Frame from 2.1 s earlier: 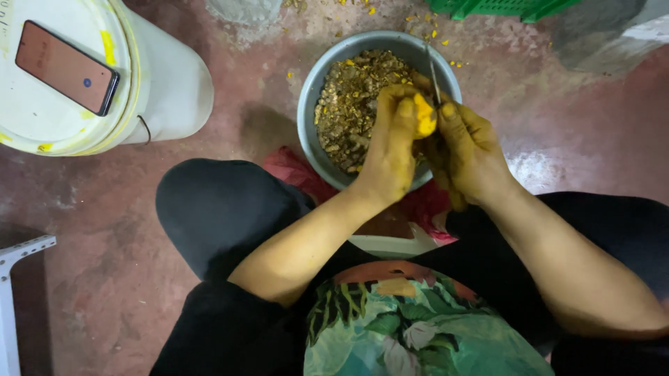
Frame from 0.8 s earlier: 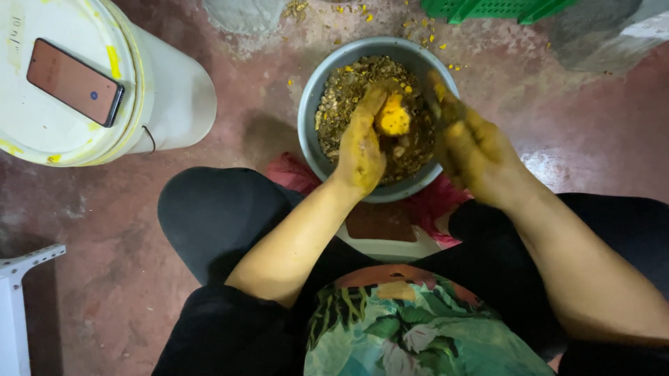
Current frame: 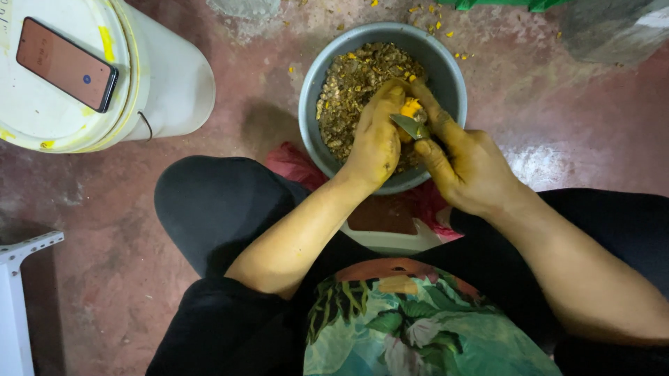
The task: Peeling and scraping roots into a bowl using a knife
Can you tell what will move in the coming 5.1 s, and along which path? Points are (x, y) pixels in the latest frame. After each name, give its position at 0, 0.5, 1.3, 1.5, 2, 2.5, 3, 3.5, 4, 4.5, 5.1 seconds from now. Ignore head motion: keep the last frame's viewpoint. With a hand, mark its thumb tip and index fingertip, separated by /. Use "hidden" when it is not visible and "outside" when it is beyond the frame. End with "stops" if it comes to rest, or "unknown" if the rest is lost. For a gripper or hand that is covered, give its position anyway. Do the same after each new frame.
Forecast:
turmeric root: (411, 111) (401, 112) (400, 115) (410, 111) (413, 108) (406, 107) (400, 108) (393, 104) (403, 112) (401, 121) (399, 110)
small knife: (417, 129) (416, 120) (412, 123) (414, 128) (454, 134) (424, 132) (407, 138) (405, 118) (407, 129) (424, 113) (415, 133)
left hand: (399, 97)/(411, 103) (393, 86)/(409, 88) (374, 104)/(403, 98) (369, 102)/(405, 106) (387, 79)/(413, 94) (388, 72)/(413, 64) (392, 83)/(408, 97) (376, 83)/(400, 89) (399, 101)/(414, 112) (391, 82)/(400, 131) (391, 79)/(400, 101)
right hand: (421, 145)/(421, 84) (416, 133)/(413, 85) (414, 130)/(405, 87) (420, 139)/(412, 96) (453, 106)/(435, 132) (434, 151)/(438, 84) (417, 156)/(418, 95) (408, 135)/(404, 84) (414, 145)/(410, 89) (428, 111)/(413, 125) (423, 151)/(421, 91)

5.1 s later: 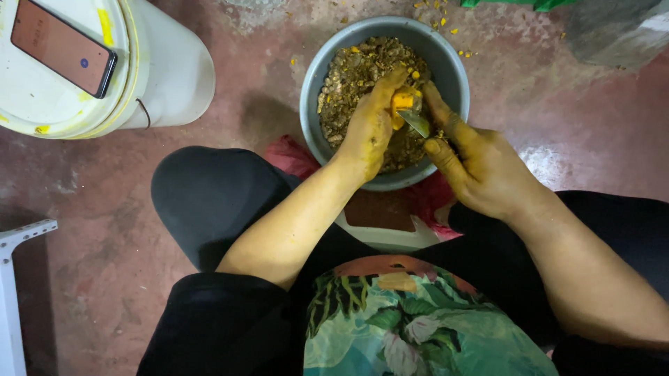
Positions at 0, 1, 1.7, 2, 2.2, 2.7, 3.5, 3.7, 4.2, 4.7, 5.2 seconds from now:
turmeric root: (406, 103) (410, 103) (409, 111) (410, 110) (410, 110) (411, 105) (420, 108) (426, 110) (430, 94) (425, 97) (439, 122)
small knife: (422, 127) (421, 123) (422, 134) (424, 134) (423, 132) (420, 124) (436, 129) (456, 105) (439, 117) (423, 119) (483, 92)
left hand: (399, 71)/(407, 94) (407, 71)/(418, 107) (401, 87)/(413, 100) (403, 89)/(399, 108) (403, 89)/(398, 111) (400, 83)/(407, 109) (416, 70)/(433, 109) (417, 77)/(436, 101) (419, 68)/(430, 77) (405, 86)/(427, 104) (454, 119)/(441, 116)
right hand: (430, 146)/(429, 85) (426, 141)/(421, 91) (430, 151)/(426, 86) (432, 150)/(425, 88) (429, 149)/(424, 86) (423, 141)/(424, 87) (442, 135)/(434, 79) (450, 128)/(438, 110) (447, 137)/(458, 66) (431, 133)/(430, 83) (488, 64)/(485, 36)

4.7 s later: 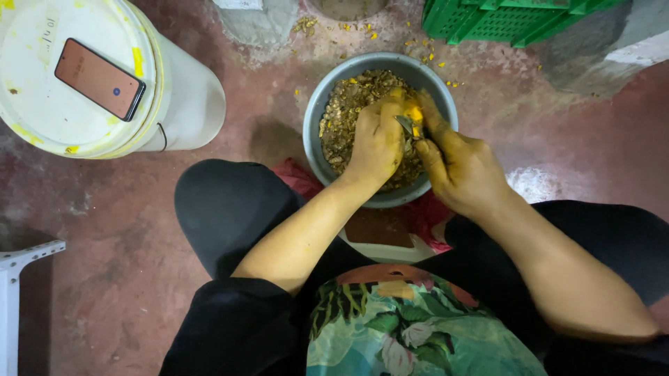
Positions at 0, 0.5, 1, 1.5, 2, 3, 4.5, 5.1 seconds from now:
turmeric root: (413, 115) (427, 137) (415, 106) (412, 92) (418, 77) (420, 22) (377, 24) (422, 37)
small knife: (412, 133) (463, 111) (451, 103) (434, 99) (419, 111) (429, 41) (469, 63) (486, 50)
left hand: (395, 106)/(415, 122) (439, 133)/(429, 132) (402, 94)/(426, 74) (418, 58)/(456, 25) (395, 41)/(440, 43) outside/(410, 15) (437, 4)/(419, 15) (499, 71)/(464, 34)
right hand: (419, 145)/(416, 102) (465, 86)/(462, 64) (453, 109)/(448, 71) (445, 114)/(464, 29) (429, 126)/(447, 55) (432, 67)/outside (457, 99)/(489, 16) (460, 99)/(499, 82)

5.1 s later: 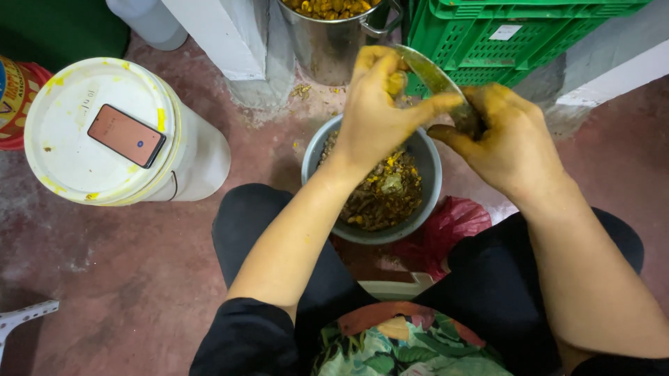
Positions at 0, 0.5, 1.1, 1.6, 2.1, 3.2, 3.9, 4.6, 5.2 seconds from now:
turmeric root: (395, 81) (395, 75) (395, 87) (398, 85) (403, 84) (404, 97) (417, 103) (414, 108) (409, 95)
small knife: (447, 92) (437, 95) (401, 112) (402, 109) (404, 103) (407, 109) (409, 111) (422, 101) (421, 117)
left hand: (455, 100)/(426, 78) (385, 44)/(423, 52) (390, 60)/(395, 78) (384, 71)/(404, 70) (393, 71)/(405, 72) (397, 74)/(402, 95) (415, 80)/(413, 94) (403, 81)/(404, 98) (401, 67)/(417, 84)
right hand: (434, 130)/(462, 115) (447, 110)/(448, 64) (412, 128)/(416, 68) (411, 126)/(418, 71) (413, 121)/(419, 52) (417, 130)/(428, 60) (423, 131)/(431, 64) (429, 122)/(423, 78) (433, 137)/(438, 68)

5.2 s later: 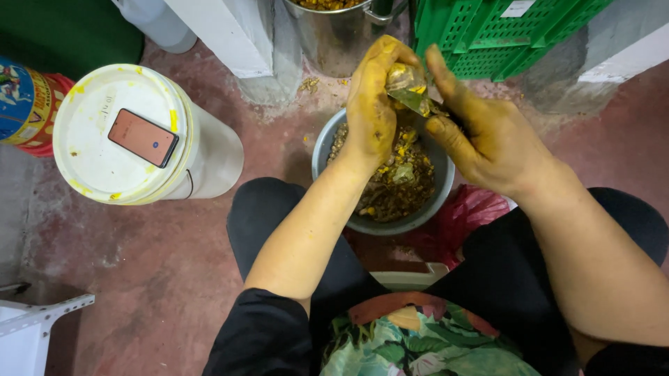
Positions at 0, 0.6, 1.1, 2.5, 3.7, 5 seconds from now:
turmeric root: (405, 82) (408, 90) (411, 85) (406, 74) (412, 69) (413, 76)
small knife: (419, 104) (431, 86) (416, 100) (413, 109) (424, 69) (412, 96)
left hand: (394, 54)/(412, 71) (393, 53)/(404, 69) (408, 42)/(405, 82) (388, 32)/(396, 77) (390, 51)/(411, 47) (393, 49)/(393, 82)
right hand: (433, 124)/(434, 53) (436, 97)/(421, 56) (431, 118)/(432, 53) (424, 124)/(431, 47) (423, 87)/(435, 37) (421, 114)/(429, 45)

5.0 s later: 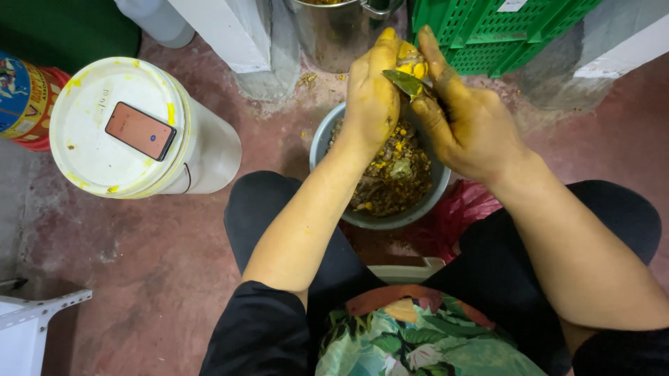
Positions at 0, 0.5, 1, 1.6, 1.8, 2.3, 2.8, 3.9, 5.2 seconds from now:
turmeric root: (412, 65) (411, 60) (419, 73) (412, 72) (413, 71) (418, 79) (415, 60) (407, 80) (415, 77)
small knife: (411, 86) (411, 71) (464, 60) (410, 97) (408, 95) (435, 60) (450, 74) (411, 97) (438, 77)
left hand: (392, 37)/(391, 71) (381, 39)/(418, 60) (406, 39)/(431, 65) (392, 23)/(386, 84) (401, 38)/(390, 82) (405, 46)/(428, 68) (394, 25)/(432, 48) (390, 40)/(391, 86) (401, 44)/(420, 38)
right hand: (419, 104)/(428, 33) (417, 87)/(422, 36) (467, 54)/(455, 3) (422, 114)/(431, 39) (421, 109)/(424, 41) (440, 75)/(427, 38) (450, 87)/(435, 37) (416, 112)/(415, 53) (442, 70)/(412, 35)

